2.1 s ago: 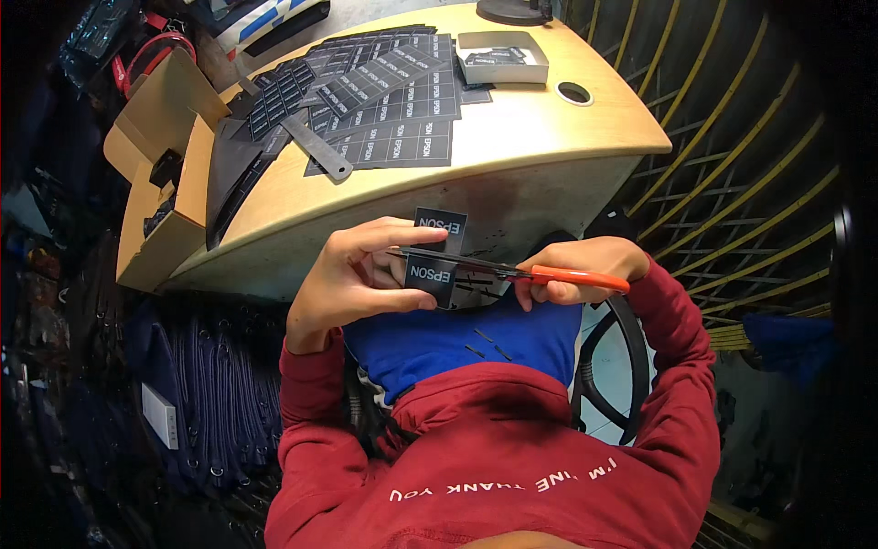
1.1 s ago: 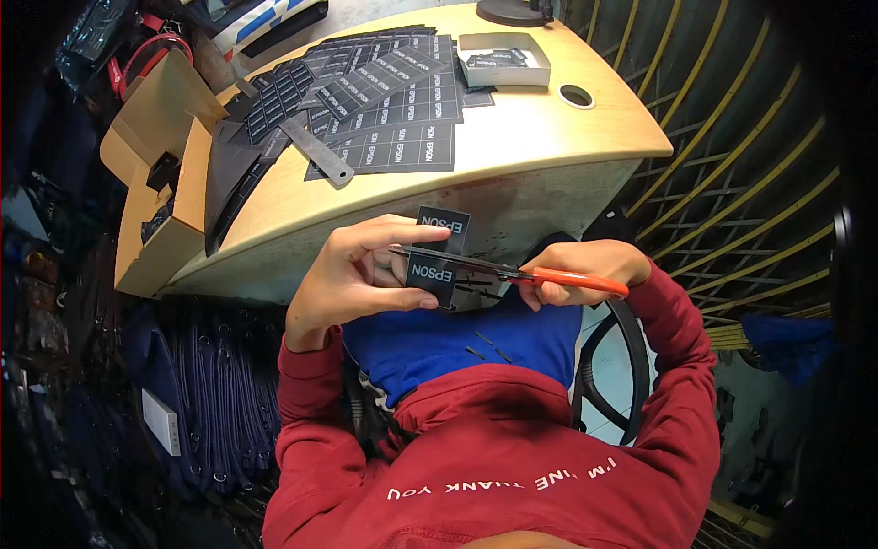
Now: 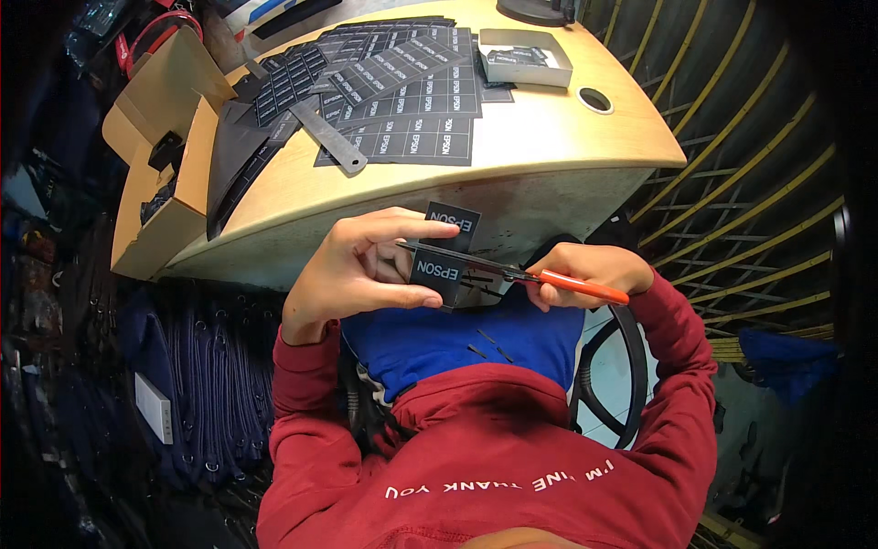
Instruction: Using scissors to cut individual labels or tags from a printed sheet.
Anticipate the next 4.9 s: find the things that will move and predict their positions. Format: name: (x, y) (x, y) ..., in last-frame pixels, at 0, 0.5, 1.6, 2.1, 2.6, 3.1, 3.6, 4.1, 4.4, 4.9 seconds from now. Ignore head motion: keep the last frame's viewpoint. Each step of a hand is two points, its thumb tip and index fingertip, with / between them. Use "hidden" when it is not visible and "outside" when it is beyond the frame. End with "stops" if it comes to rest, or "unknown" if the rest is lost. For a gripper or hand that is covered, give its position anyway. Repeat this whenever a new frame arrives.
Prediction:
orange-handled scissors: (517, 273) (516, 273) (557, 272) (568, 288) (509, 297) (456, 235) (458, 196) (455, 191) (468, 202) (510, 301)
small black EPSON label pair: (444, 254) (445, 255) (501, 40) hidden hidden hidden hidden hidden hidden hidden
black EPSON label sheet: (392, 67) (392, 67) (392, 67) (392, 67) (407, 71) (438, 104) (417, 133) (404, 135) (407, 142) (414, 154)
left hand: (431, 311)/(445, 233) (432, 312)/(447, 234) (507, 45)/(510, 28) (460, 75)/(438, 42) (403, 110)/(376, 90) (372, 113)/(381, 101) (360, 133)/(387, 111) (391, 229)/(384, 229) (436, 213)/(442, 211) (439, 204)/(435, 199)
right hand: (534, 300)/(558, 302) (532, 297)/(562, 298) (565, 283)/(560, 313) (573, 299)/(557, 326) (515, 338)/(525, 297) (470, 271)/(487, 219) (465, 220)/(482, 183) (459, 220)/(477, 182) (466, 230)/(483, 199) (491, 325)/(503, 319)

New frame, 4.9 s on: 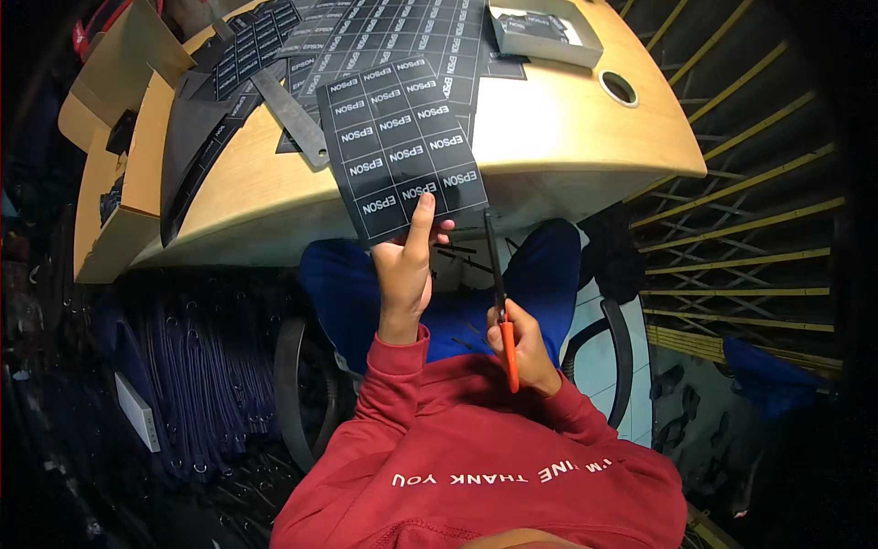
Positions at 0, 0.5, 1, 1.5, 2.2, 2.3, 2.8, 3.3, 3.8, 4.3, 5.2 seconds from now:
orange-handled scissors: (501, 305) (470, 301) (465, 289) (465, 288) (465, 291) (465, 291) (464, 292) (462, 293) (462, 292) (458, 289) (460, 274)
black EPSON label sheet: (401, 147) (407, 164) (413, 175) (410, 177) (405, 178) (405, 178) (404, 179) (403, 178) (404, 177) (404, 176) (423, 180)
left hand: (428, 199)/(422, 190) (435, 223)/(420, 207) (444, 235)/(429, 219) (443, 239)/(431, 223) (442, 242)/(425, 224) (441, 241)/(426, 224) (441, 245)/(424, 225) (440, 244)/(423, 225) (439, 245)/(424, 227) (429, 233)/(417, 222) (438, 244)/(431, 236)
right hand: (479, 332)/(492, 323) (463, 342)/(460, 326) (461, 328)/(453, 321) (461, 325)/(455, 323) (460, 316)/(460, 331) (459, 316)/(460, 331) (456, 318)/(463, 336) (452, 320)/(463, 337) (450, 319)/(462, 339) (452, 317)/(455, 333) (454, 294)/(451, 315)

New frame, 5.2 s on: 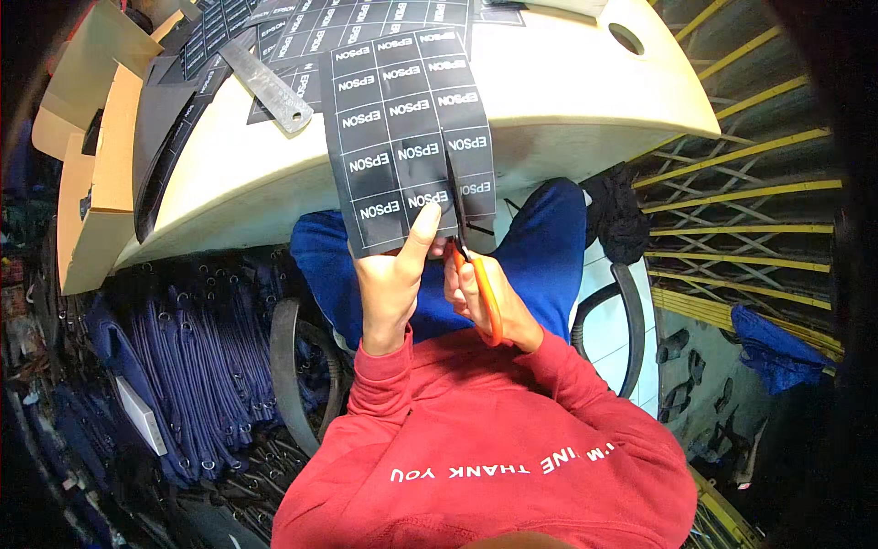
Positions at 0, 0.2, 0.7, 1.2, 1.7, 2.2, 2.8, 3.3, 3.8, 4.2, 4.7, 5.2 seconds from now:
orange-handled scissors: (461, 240) (460, 240) (459, 241) (458, 240) (457, 237) (462, 227) (462, 228) (461, 228) (464, 224) (466, 214) stops
black EPSON label sheet: (412, 136) (411, 139) (407, 139) (402, 141) (406, 142) (415, 150) (411, 151) (407, 154) (412, 158) stops
left hand: (434, 210)/(426, 200) (437, 212)/(427, 200) (435, 213)/(426, 204) (433, 214)/(425, 207) (432, 217)/(426, 212) (437, 235)/(435, 229) (436, 237)/(435, 232) (436, 235)/(434, 234) (435, 241)/(433, 235) (440, 254)/(436, 242) stops
right hand: (455, 264)/(453, 285) (455, 263)/(446, 282) (452, 262)/(444, 282) (446, 263)/(453, 287) (447, 263)/(447, 282) (451, 252)/(438, 271) (453, 249)/(439, 275) (450, 246)/(439, 276) (451, 247)/(442, 273) (452, 235)/(447, 260) (449, 234)/(456, 264) (449, 235)/(453, 266)

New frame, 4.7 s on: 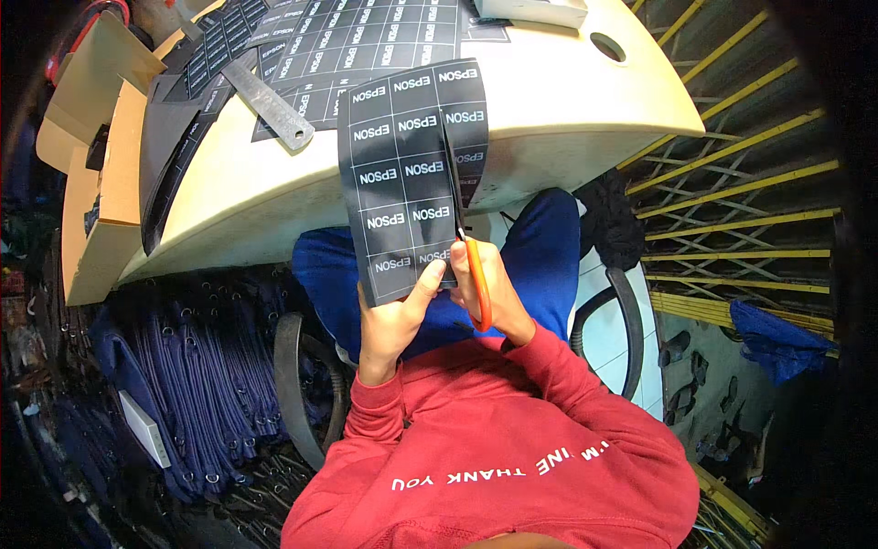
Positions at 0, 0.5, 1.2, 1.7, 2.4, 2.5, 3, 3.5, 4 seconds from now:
orange-handled scissors: (460, 221) (457, 222) (460, 208) (459, 208) (457, 203) (460, 201) (459, 191) (458, 202) (456, 212)
black EPSON label sheet: (412, 173) (411, 174) (412, 182) (412, 185) (412, 167) (417, 163) (416, 156) (410, 180) (405, 187)
left hand: (438, 267)/(429, 252) (438, 267)/(428, 252) (441, 278)/(438, 264) (437, 279)/(434, 265) (331, 253)/(294, 221) (358, 211)/(309, 158) (424, 126)/(478, 102) (412, 159)/(475, 123) (410, 177)/(480, 134)
right hand: (446, 244)/(454, 274) (446, 245)/(451, 276) (447, 234)/(454, 263) (444, 231)/(454, 261) (444, 226)/(454, 255) (447, 224)/(455, 253) (448, 210)/(450, 241) (463, 237)/(451, 248) (458, 246)/(455, 266)

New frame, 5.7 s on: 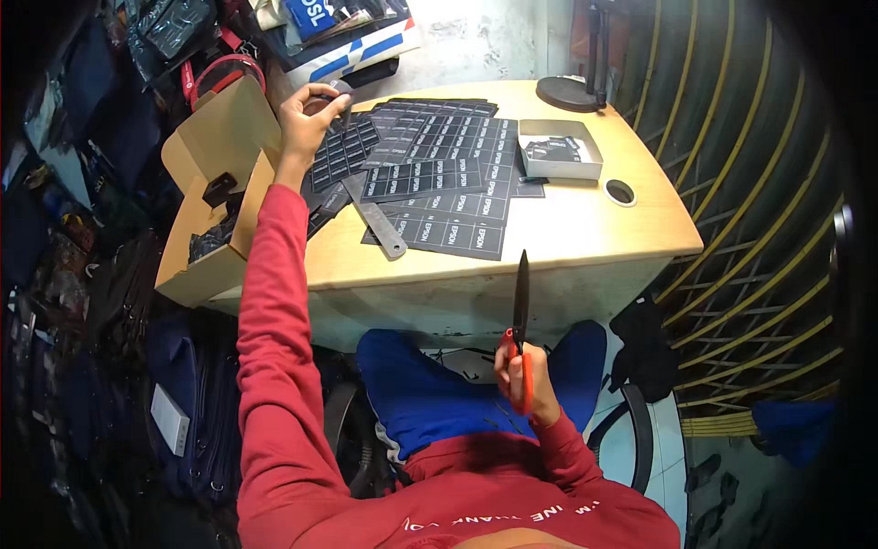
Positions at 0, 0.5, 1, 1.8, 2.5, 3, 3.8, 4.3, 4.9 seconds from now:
orange-handled scissors: (520, 329) (521, 272) (523, 287) (507, 369) stops
narrow black EPSON label strip: (338, 107) (439, 285) (443, 304) (431, 346) (438, 355) stops
left hand: (350, 99)/(342, 95) (435, 295)/(437, 224) (443, 326)/(444, 305) (429, 365)/(444, 326) (438, 374)/(455, 339) stops
right hand: (508, 356)/(503, 375) (475, 301)/(468, 294) (464, 316)/(469, 309) (508, 407)/(506, 394) (511, 407)/(505, 401) unknown

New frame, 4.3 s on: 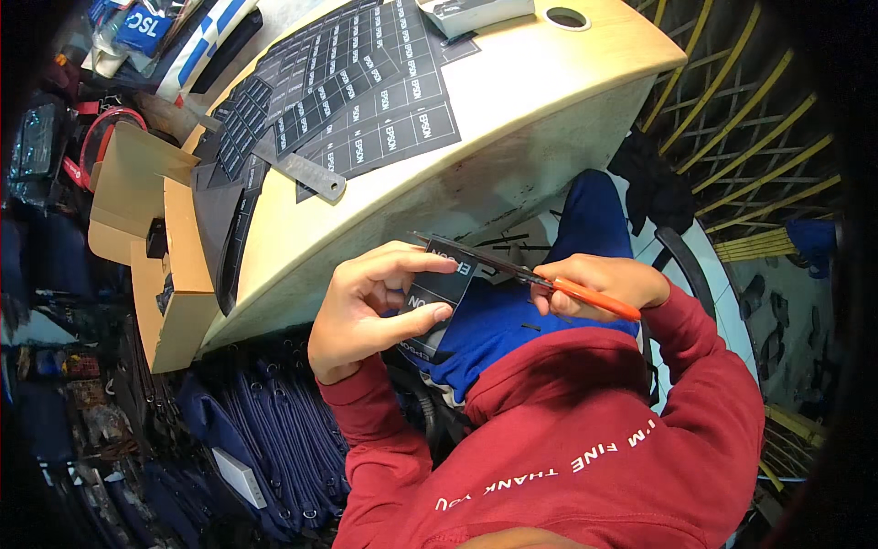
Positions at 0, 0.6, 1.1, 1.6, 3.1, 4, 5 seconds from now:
orange-handled scissors: (527, 274) (526, 275) (526, 277) (527, 278) (552, 238) (545, 257) (545, 259)
narrow black EPSON label strip: (436, 294) (433, 293) (433, 295) (430, 298) (412, 239) (460, 279) (460, 278)
left hand: (445, 315)/(450, 265) (443, 317)/(444, 266) (440, 319)/(443, 271) (439, 321)/(443, 270) (424, 257)/(406, 202) (466, 310)/(464, 240) (462, 308)/(461, 242)
right hand: (543, 307)/(554, 311) (541, 305)/(558, 308) (541, 307)/(567, 304) (539, 308)/(572, 304) (581, 297)/(567, 265) (589, 305)/(588, 276) (582, 301)/(591, 282)

